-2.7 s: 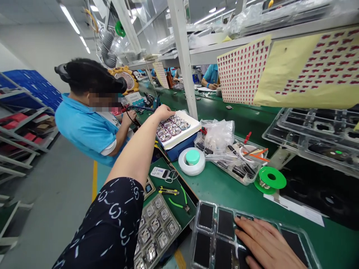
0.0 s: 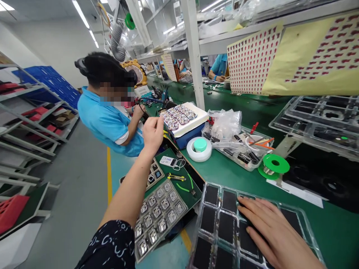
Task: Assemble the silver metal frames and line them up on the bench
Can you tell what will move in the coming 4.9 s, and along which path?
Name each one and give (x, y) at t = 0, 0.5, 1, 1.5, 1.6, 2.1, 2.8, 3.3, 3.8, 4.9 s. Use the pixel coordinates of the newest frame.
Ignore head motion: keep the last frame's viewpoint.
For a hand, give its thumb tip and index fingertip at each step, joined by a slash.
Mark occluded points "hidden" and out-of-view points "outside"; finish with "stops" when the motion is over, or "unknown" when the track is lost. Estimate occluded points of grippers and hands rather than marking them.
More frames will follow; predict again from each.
left hand: (162, 117)/(164, 123) (164, 141)/(161, 138) (174, 128)/(172, 128) (158, 113)/(158, 112) (154, 107)/(158, 109) (167, 107)/(168, 111) (168, 103)/(170, 107) (146, 146)/(150, 151) (154, 185)/(153, 185) (162, 207)/(163, 202)

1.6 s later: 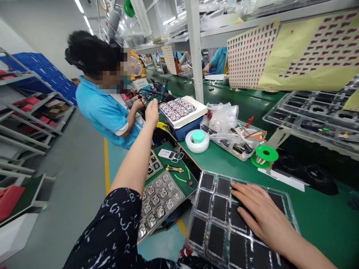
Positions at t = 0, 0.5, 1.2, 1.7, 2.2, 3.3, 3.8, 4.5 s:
silver metal frame: hidden hidden hidden hidden hidden (163, 193) (155, 171) (186, 89)
left hand: (155, 100)/(159, 102) (167, 101)/(168, 105) (168, 96)/(170, 101) (147, 137)/(150, 142) (153, 177)/(152, 177) (161, 197)/(162, 192) (155, 172)/(156, 171) (184, 88)/(187, 86)

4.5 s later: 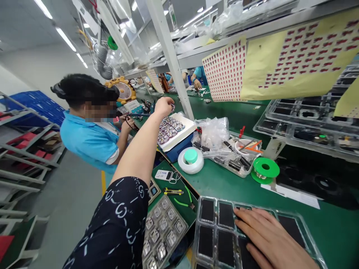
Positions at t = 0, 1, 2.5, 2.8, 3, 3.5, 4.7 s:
silver metal frame: (172, 108) (173, 115) hidden hidden hidden hidden hidden
silver metal frame: hidden hidden hidden hidden (143, 215) (155, 116) (178, 117)
left hand: (170, 107)/(173, 104) (172, 114)/(174, 111) unknown

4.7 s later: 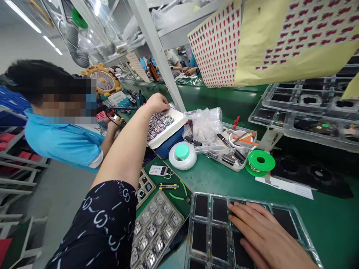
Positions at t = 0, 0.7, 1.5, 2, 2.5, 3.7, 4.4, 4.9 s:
silver metal frame: hidden hidden (143, 242) (149, 233) (140, 227) (172, 108) (170, 113) hidden
left hand: (169, 109)/(168, 109) (168, 108)/(167, 108) (136, 210)/(136, 216) (153, 234)/(149, 228) (141, 222)/(143, 218) (170, 108)/(174, 106) (172, 111)/(172, 110) (186, 201)/(189, 199)
right hand: (246, 237)/(227, 217) (247, 237)/(228, 219) (238, 243)/(226, 222) (239, 242)/(227, 223) (242, 241)/(228, 224) (248, 238)/(228, 220) stops

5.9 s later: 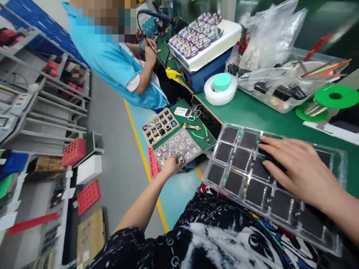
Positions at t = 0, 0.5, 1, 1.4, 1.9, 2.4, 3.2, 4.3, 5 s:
silver metal frame: (181, 159) (181, 128) (182, 61) outside (224, 20) (223, 22) hidden hidden hidden
silver metal frame: hidden hidden hidden hidden hidden hidden (173, 164) (170, 86) (235, 18)
right hand: (266, 161)/(257, 148) (272, 160)/(259, 147) (273, 160)/(260, 147) (274, 160)/(261, 146) (274, 159)/(260, 146) (273, 160)/(260, 146) (266, 161)/(258, 148) (270, 161)/(259, 148) (275, 161)/(261, 147)

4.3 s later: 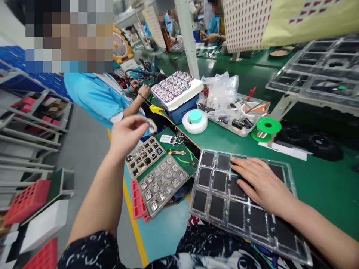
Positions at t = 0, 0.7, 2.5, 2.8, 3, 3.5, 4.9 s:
silver metal frame: (151, 126) (197, 79) hidden hidden hidden hidden hidden
left hand: (148, 127)/(149, 123) (193, 79)/(198, 77) (188, 70)/(187, 73) (188, 63)/(186, 65) (188, 60)/(191, 64) (197, 174)/(201, 182) (197, 204)/(197, 204)
right hand: (240, 179)/(230, 169) (243, 179)/(231, 168) (243, 179)/(230, 166) (243, 179)/(230, 165) (243, 179)/(229, 167) (241, 180)/(229, 170) (240, 178)/(234, 176)

